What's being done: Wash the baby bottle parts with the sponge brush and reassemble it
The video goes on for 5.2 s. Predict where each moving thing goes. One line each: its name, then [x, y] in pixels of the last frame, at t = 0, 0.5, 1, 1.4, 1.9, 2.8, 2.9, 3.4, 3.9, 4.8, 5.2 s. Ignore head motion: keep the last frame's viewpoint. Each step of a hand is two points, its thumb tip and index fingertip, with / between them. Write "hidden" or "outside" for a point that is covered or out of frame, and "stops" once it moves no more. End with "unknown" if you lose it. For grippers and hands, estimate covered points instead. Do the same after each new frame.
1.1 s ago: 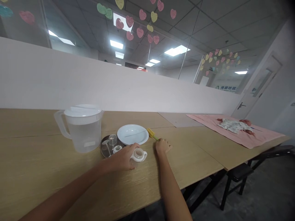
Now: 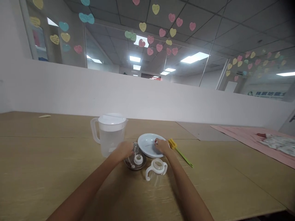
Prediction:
thin wire straw brush: [152, 144] [162, 136] [163, 137] [160, 140] [159, 139] [157, 140] stops
clear bottle straw with disc and weight: [130, 161] [144, 139] [151, 143] [151, 144] stops
left hand: [132, 152]/[131, 154] [144, 138]/[145, 138] [153, 144]/[152, 143] [153, 146]/[153, 145] [154, 146]/[154, 145] [151, 145]/[151, 143] stops
right hand: [156, 144]/[155, 144] [165, 135]/[166, 132] [168, 135]/[168, 135] [168, 136]/[169, 135] [166, 136]/[166, 135] stops

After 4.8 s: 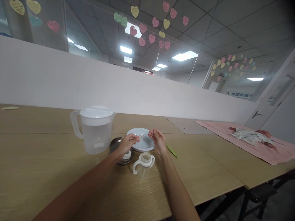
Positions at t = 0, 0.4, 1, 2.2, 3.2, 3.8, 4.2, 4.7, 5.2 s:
right hand: [154, 131]/[154, 131] [154, 131]/[154, 131] [151, 132]/[151, 132] [142, 139]/[139, 137] [144, 139]/[141, 141] [145, 139]/[143, 137] [147, 138]/[142, 137] [142, 139]/[144, 136] [140, 138]/[140, 138]

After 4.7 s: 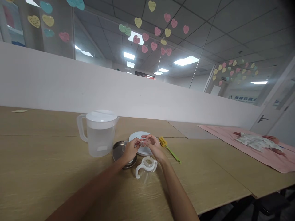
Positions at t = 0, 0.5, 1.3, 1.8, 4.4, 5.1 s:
thin wire straw brush: hidden hidden [147, 139] [148, 140] [153, 144] hidden
clear bottle straw with disc and weight: [142, 143] [140, 140] [142, 144] [143, 142] [138, 139] [144, 144]
left hand: [142, 144]/[143, 145] [141, 140]/[142, 138] [143, 143]/[145, 142] [143, 143]/[146, 142] [140, 140]/[141, 138] [145, 144]/[145, 144]
right hand: [145, 142]/[147, 140] [143, 142]/[143, 141] [150, 138]/[147, 138] [150, 139]/[146, 139] [162, 139]/[163, 134] [149, 142]/[147, 142]

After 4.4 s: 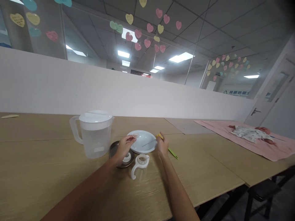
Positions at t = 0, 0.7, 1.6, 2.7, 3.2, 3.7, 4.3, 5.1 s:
thin wire straw brush: [150, 142] hidden hidden hidden [137, 145] [137, 145] hidden hidden
clear bottle straw with disc and weight: [134, 138] [140, 142] [147, 146] [148, 146] [147, 145] [144, 158] stops
bottle nipple with white collar: [127, 158] [127, 158] [127, 158] [127, 158] [127, 158] [123, 155] [149, 145] [151, 137]
left hand: [136, 139]/[137, 137] [141, 143]/[141, 142] [145, 167]/[149, 159] [144, 165]/[141, 164] unknown
right hand: [159, 137]/[160, 132] [145, 140]/[144, 140] [149, 142]/[145, 142] [151, 138]/[152, 136] [147, 150]/[145, 142] [149, 158]/[141, 145] [152, 145]/[145, 138] [155, 140]/[154, 135]

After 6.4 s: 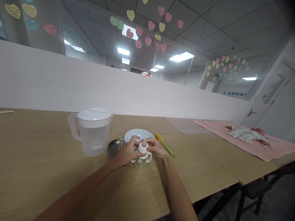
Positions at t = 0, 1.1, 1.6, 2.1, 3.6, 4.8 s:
bottle nipple with white collar: [143, 147] [141, 151] [140, 152] [141, 152] [143, 151] [144, 150]
left hand: [145, 155]/[142, 141] [145, 163]/[144, 141] [144, 162]/[146, 142] [144, 164]/[146, 145] [143, 163]/[145, 147] [128, 150]/[134, 133]
right hand: [147, 151]/[143, 143] [138, 148]/[140, 151] [142, 149]/[140, 141] [144, 148]/[141, 147] [147, 155]/[148, 147] [143, 155]/[146, 148]

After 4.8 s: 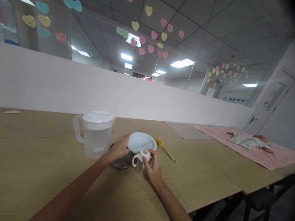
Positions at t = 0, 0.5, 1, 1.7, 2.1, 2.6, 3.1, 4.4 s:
clear dome bottle cap: [125, 145] [124, 140] [146, 151] [146, 152] [146, 151] [146, 151] [144, 150] [145, 149]
left hand: [129, 153]/[135, 136] [125, 141]/[127, 134] [148, 154]/[152, 149] [147, 159]/[151, 148] [146, 159]/[151, 149] [146, 159]/[151, 149] [145, 157]/[148, 147] [146, 158]/[142, 140]
right hand: [145, 159]/[148, 151] [145, 159]/[147, 151] [145, 160]/[151, 148] [141, 162]/[151, 146] [142, 161]/[150, 146] [143, 161]/[151, 147] [141, 158]/[149, 145] [146, 148]/[146, 142]

